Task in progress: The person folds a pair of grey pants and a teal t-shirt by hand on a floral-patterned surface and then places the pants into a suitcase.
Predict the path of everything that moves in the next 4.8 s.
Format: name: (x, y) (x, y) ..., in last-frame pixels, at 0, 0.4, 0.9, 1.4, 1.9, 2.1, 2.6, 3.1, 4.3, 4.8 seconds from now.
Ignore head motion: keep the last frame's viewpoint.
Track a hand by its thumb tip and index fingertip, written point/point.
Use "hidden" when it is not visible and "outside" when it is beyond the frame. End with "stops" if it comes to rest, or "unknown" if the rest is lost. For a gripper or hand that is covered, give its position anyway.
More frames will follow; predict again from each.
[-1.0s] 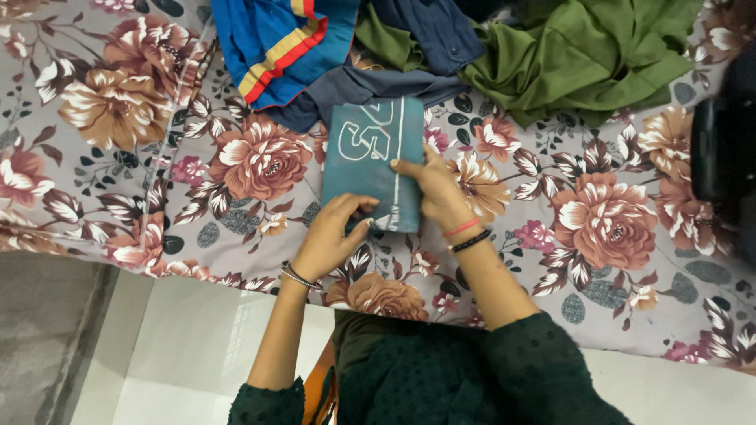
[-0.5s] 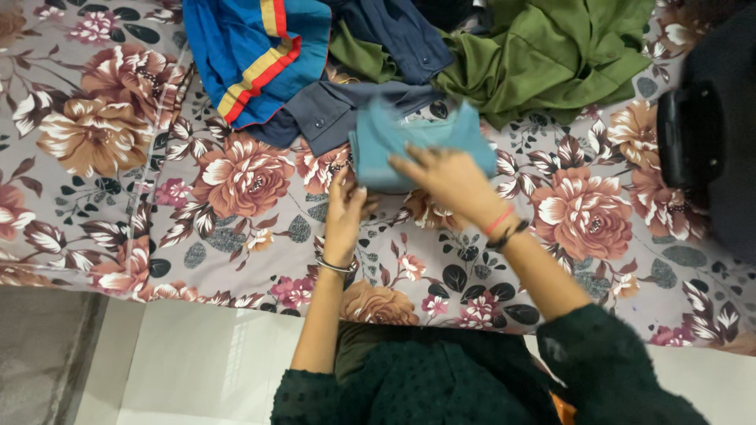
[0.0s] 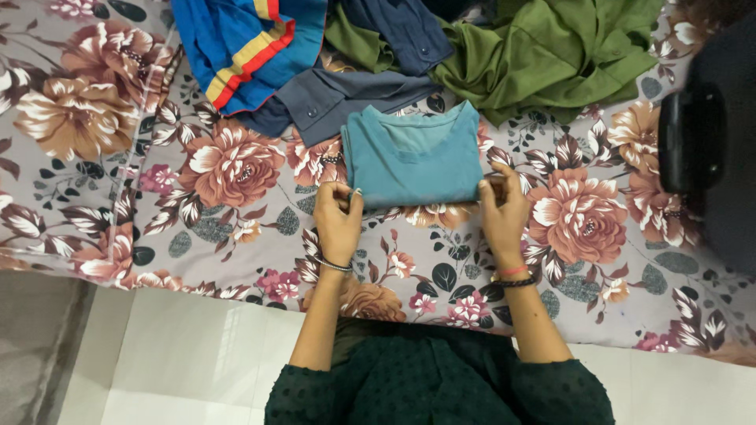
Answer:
left hand: (359, 191)/(347, 189) (355, 202)/(345, 195) (355, 144)/(341, 142) (344, 133)/(337, 138) (354, 119)/(341, 123) (354, 128)/(336, 125) (360, 173)/(353, 158) (357, 170)/(351, 155) (363, 160)/(358, 167) (371, 153)/(376, 142)
right hand: (482, 182)/(490, 165) (480, 187)/(484, 179) (484, 128)/(479, 130) (477, 114)/(480, 114) (482, 109)/(484, 113) (485, 107)/(487, 109) (396, 154)/(398, 149) (415, 156)/(413, 136) (476, 140)/(468, 153) (478, 150)/(470, 146)

